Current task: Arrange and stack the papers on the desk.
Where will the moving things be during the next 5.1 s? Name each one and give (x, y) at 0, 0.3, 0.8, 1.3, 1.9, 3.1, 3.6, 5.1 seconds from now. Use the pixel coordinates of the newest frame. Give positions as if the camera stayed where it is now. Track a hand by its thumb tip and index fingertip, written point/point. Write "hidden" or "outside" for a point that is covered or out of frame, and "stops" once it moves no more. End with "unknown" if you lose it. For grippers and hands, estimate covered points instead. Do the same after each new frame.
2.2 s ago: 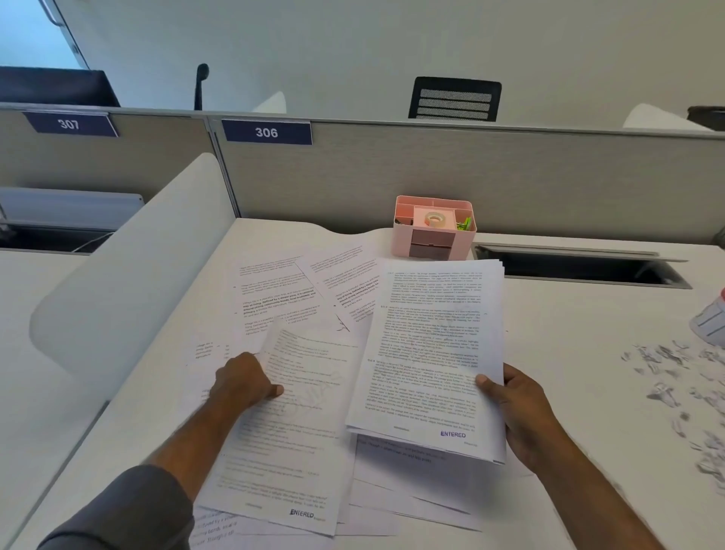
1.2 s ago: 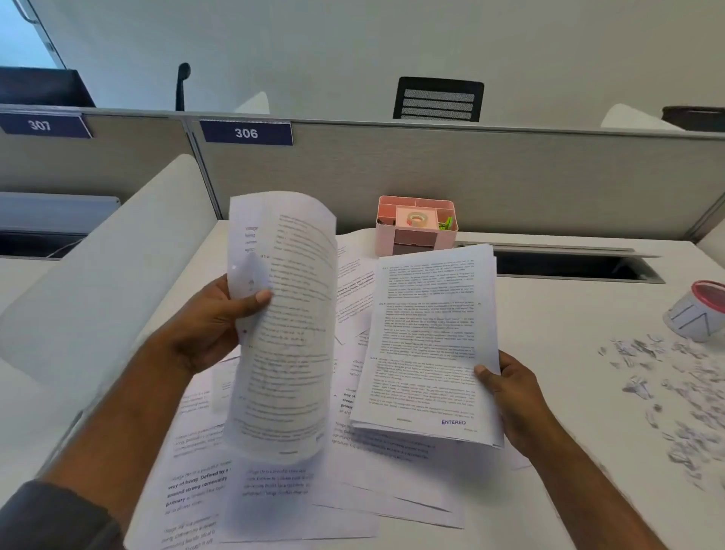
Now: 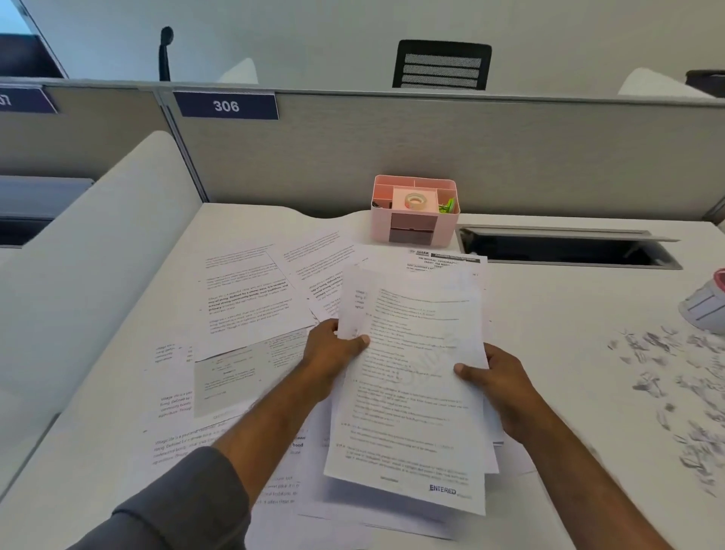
stack of printed papers: (410, 380) (429, 385) (434, 366) (456, 346) (432, 369) (416, 349) (418, 340) (416, 332)
printed sheet with ENTERED stamp: (412, 391) (429, 394) (434, 380) (453, 357) (437, 450) hidden hidden hidden
text sheet with bold paragraph: (323, 266) (323, 266) (348, 261) (349, 280) (418, 342) hidden hidden hidden
left hand: (369, 333)/(358, 326) (341, 318)/(329, 310) (359, 333)/(339, 302) (292, 298)/(298, 301) (339, 374)/(357, 370) (375, 330)/(373, 307) (370, 306)/(373, 276) (314, 333)/(328, 324)
right hand: (453, 365)/(452, 351) (471, 365)/(470, 350) (475, 360)/(475, 344) (498, 347)/(498, 332) (477, 365)/(471, 349) (474, 345)/(473, 328) (481, 329)/(491, 303) (495, 357)/(492, 343)

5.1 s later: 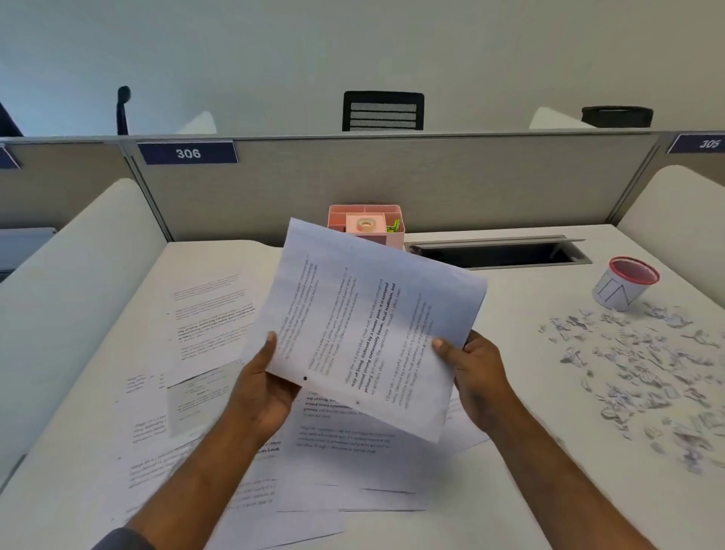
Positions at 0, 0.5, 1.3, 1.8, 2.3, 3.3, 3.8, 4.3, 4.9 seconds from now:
stack of printed papers: (368, 327) (357, 343) (374, 351) (377, 355) (388, 334) (384, 350) (419, 355) (447, 355) (474, 338)
text sheet with bold paragraph: hidden hidden hidden hidden hidden hidden (328, 398) (343, 393) (381, 402)
left hand: (280, 337)/(292, 331) (289, 326)/(296, 328) (304, 341)/(310, 335) (308, 327)/(299, 317) (348, 356)/(340, 362) (344, 378)/(349, 364) (323, 401)/(296, 383) (333, 421)/(289, 397) (360, 366)/(323, 353)
right hand: (433, 339)/(431, 328) (433, 326)/(427, 317) (446, 337)/(444, 326) (442, 352)/(439, 346) (432, 381)/(434, 360) (425, 374)/(419, 360) (454, 378)/(452, 365) (484, 375)/(478, 360) (511, 354)/(504, 343)

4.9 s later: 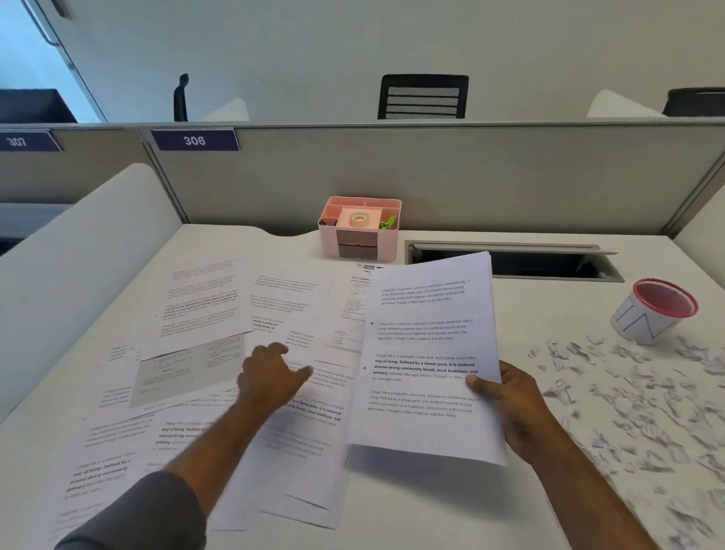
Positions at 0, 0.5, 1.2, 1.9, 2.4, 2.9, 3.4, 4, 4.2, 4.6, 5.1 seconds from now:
stack of printed papers: (428, 356) (431, 338) (425, 340) (426, 340) (420, 333) (405, 335) (374, 349) (375, 353) (375, 353) (379, 348) (336, 344)
printed form with logo header: (357, 301) (357, 301) (349, 303) (350, 296) (346, 296) (299, 352) (277, 364) (279, 362) (278, 355) (255, 345) (226, 339)
left hand: (312, 367)/(282, 348) (351, 354)/(320, 345) (342, 349)/(314, 333) (354, 351)/(334, 302) (334, 330)/(337, 321) (275, 407)/(284, 387) (273, 391)/(241, 366) (281, 398)/(252, 380) (276, 399)/(256, 380) (246, 384)/(244, 360) (260, 386)/(275, 341)
right hand: (464, 380)/(462, 366) (463, 360)/(462, 346) (456, 361)/(456, 348) (455, 361)/(456, 349) (449, 353)/(449, 340) (438, 355)/(437, 341) (405, 368)/(406, 353) (406, 376)/(408, 359) (407, 376)/(409, 359) (409, 370)/(412, 355) (378, 358)/(377, 341)

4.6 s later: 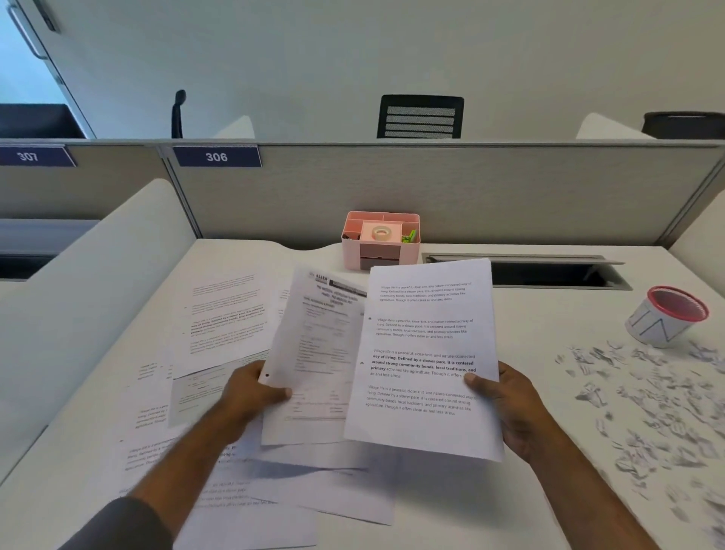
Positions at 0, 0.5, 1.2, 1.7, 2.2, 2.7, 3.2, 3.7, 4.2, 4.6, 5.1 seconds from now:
stack of printed papers: (427, 357) (389, 354) (411, 384) (420, 373) (409, 365) (374, 373) (359, 363) (384, 283) (385, 339) (355, 308) (365, 311)
printed form with logo header: (317, 357) (308, 350) (347, 387) (351, 363) (340, 340) hidden hidden hidden hidden hidden hidden
text sheet with bold paragraph: (343, 417) (343, 417) (343, 417) (313, 398) (301, 386) hidden hidden hidden hidden hidden hidden
left hand: (292, 398)/(285, 374) (320, 399)/(326, 353) (313, 399)/(288, 380) (322, 422)/(281, 394) (316, 382)/(317, 357) (339, 353)/(339, 335) (334, 332)/(343, 317) (327, 299)/(334, 279) (347, 311)/(346, 291) (313, 293)/(307, 283) (295, 317)/(295, 303)
right hand: (461, 378)/(458, 363) (431, 366)/(426, 350) (456, 411)/(444, 383) (460, 403)/(453, 373) (452, 394)/(447, 364) (418, 391)/(411, 364) (413, 364)/(404, 343) (431, 308)/(431, 293) (432, 325)/(436, 308) (439, 343)/(459, 324) (425, 347)/(430, 328)

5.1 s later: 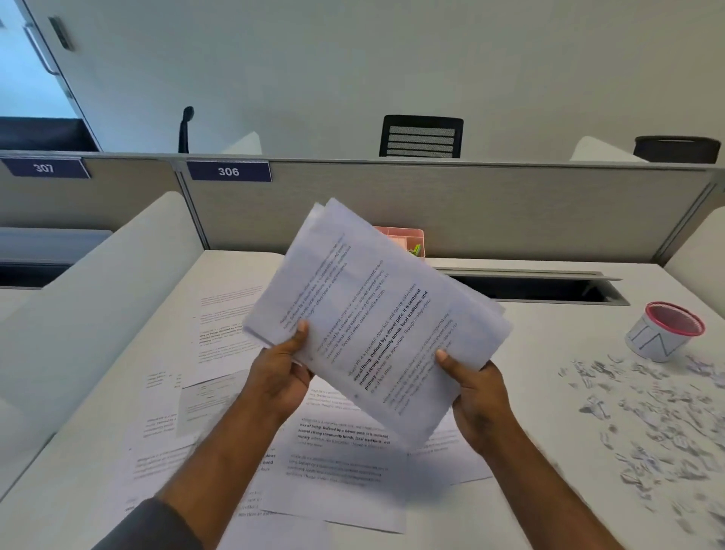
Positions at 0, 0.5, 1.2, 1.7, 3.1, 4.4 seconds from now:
stack of printed papers: (377, 321) (395, 347) (392, 377) (390, 378) (354, 381) (344, 351)
grey printed form: (210, 403) (210, 403) (210, 403) (210, 403) (210, 403) (224, 398)
left hand: (310, 326)/(308, 313) (285, 304)/(304, 304) (323, 336)/(321, 325) (324, 328)/(309, 305) (308, 389)/(315, 374) (202, 343)/(181, 340)
right hand: (435, 357)/(440, 338) (462, 347)/(459, 329) (459, 371)/(467, 343) (458, 366)/(457, 355) (395, 391)/(386, 373) (378, 366)/(375, 350)

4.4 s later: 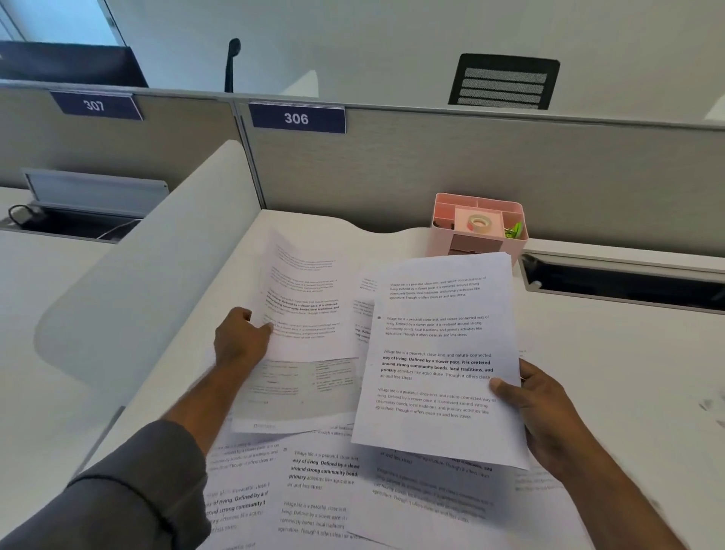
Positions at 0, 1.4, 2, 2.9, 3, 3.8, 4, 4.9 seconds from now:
stack of printed papers: (442, 357) (461, 396) (456, 391) (456, 389) (460, 389) (507, 405) (468, 399) (528, 457)
text sheet with bold paragraph: (306, 301) (337, 397) (322, 373) (299, 386) (288, 373) (410, 316) (455, 410) (607, 530)
grey printed form: (297, 391) (260, 347) (253, 335) (251, 315) (250, 304) hidden hidden hidden
left hand: (270, 323)/(246, 317) (332, 395)/(268, 359) (300, 372)/(270, 367) (265, 373)/(247, 351) (262, 361)/(232, 331) (337, 309)/(347, 302) (392, 370)/(389, 369) (478, 431)/(476, 407)
right hand: (488, 383)/(482, 360) (510, 429)/(504, 403) (505, 420)/(500, 395) (504, 418)/(500, 393) (508, 419)/(504, 394) (532, 433)/(525, 405) (541, 438)/(531, 406) (600, 474)/(586, 440)

